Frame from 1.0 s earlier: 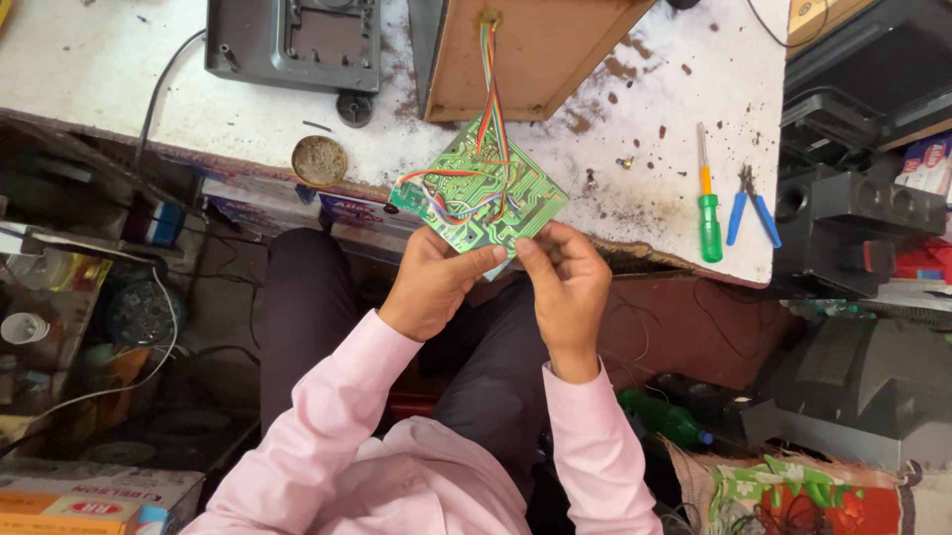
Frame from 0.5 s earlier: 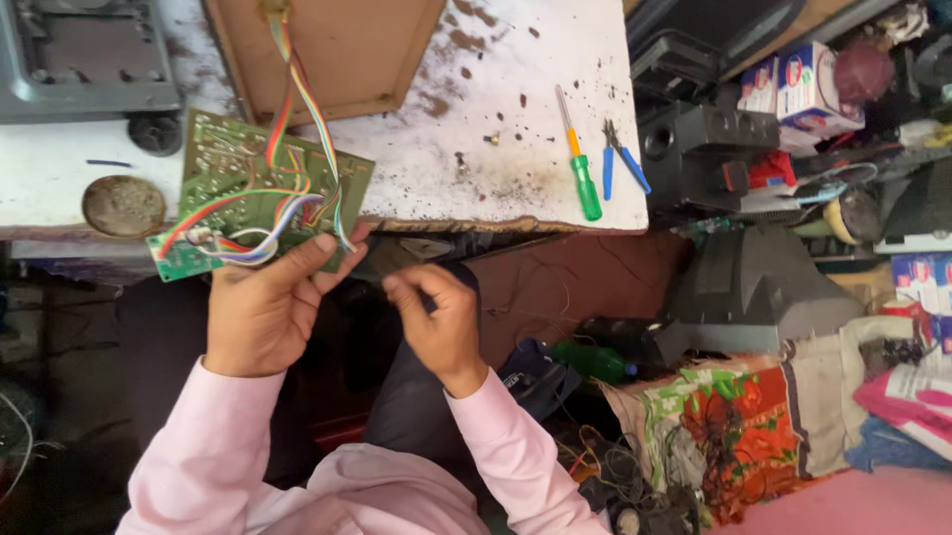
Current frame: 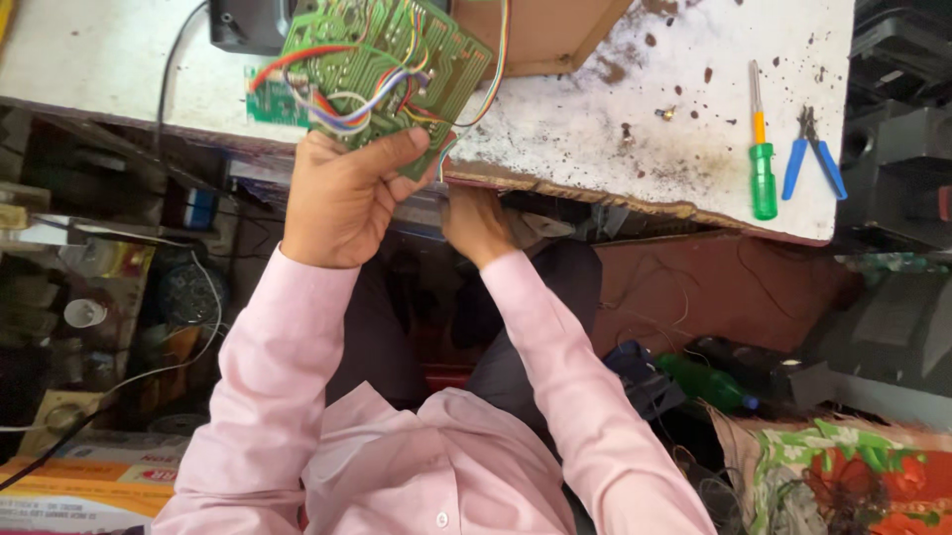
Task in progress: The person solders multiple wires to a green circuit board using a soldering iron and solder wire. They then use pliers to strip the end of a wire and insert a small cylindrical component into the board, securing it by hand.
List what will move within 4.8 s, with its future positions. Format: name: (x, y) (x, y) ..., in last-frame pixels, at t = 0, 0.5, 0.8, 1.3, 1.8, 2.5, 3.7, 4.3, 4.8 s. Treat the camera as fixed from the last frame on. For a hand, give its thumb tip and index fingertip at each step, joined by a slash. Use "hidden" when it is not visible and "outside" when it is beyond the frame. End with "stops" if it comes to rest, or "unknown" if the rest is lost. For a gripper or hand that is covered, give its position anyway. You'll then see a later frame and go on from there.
green circuit board with colored wires: (379, 77) (365, 54) (359, 36) (346, 21) (352, 34) (375, 23) (437, 122) (438, 149) (463, 133)
thin yellow hand tool: hidden hidden hidden hidden hidden hidden (565, 163) (568, 104) (611, 115)
left hand: (413, 138)/(407, 99) (388, 118)/(388, 82) (379, 96)/(381, 63) (371, 103)/(373, 68) (376, 118)/(378, 83) (399, 104)/(402, 61) (480, 169)/(470, 139) (485, 194)/(479, 166) (497, 187)/(498, 162)
right hand: (429, 195)/(437, 144) (409, 226)/(412, 187) (392, 189)/(394, 168) (381, 85)/(382, 35) (387, 68)/(374, 52) (391, 109)/(397, 85) (537, 168)/(528, 162) (526, 113)/(519, 115) (598, 116)/(571, 116)

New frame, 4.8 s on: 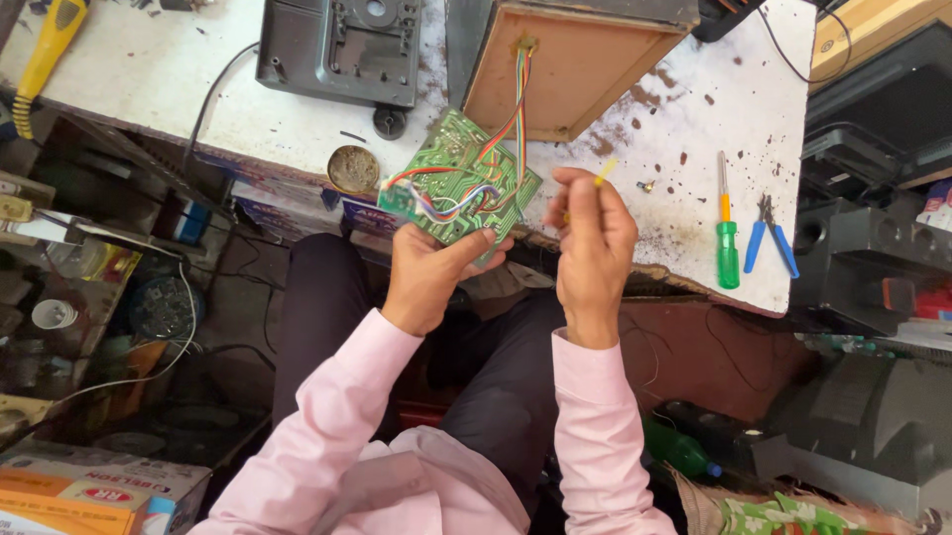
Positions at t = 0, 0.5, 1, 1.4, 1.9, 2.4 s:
green circuit board with colored wires: (463, 184) (483, 183) (491, 171) (490, 171) (488, 172) (479, 167)
thin yellow hand tool: (593, 184) (555, 221) (556, 201) (531, 223) (561, 234) (505, 249)
left hand: (488, 235)/(491, 213) (493, 233)/(497, 208) (502, 223)/(500, 185) (501, 223)/(497, 188) (499, 228)/(502, 201) (487, 224)/(494, 204)
right hand: (583, 184)/(559, 181) (531, 218)/(532, 205) (531, 199)/(532, 195) (513, 210)/(516, 205) (540, 225)/(543, 217) (484, 226)/(495, 214)

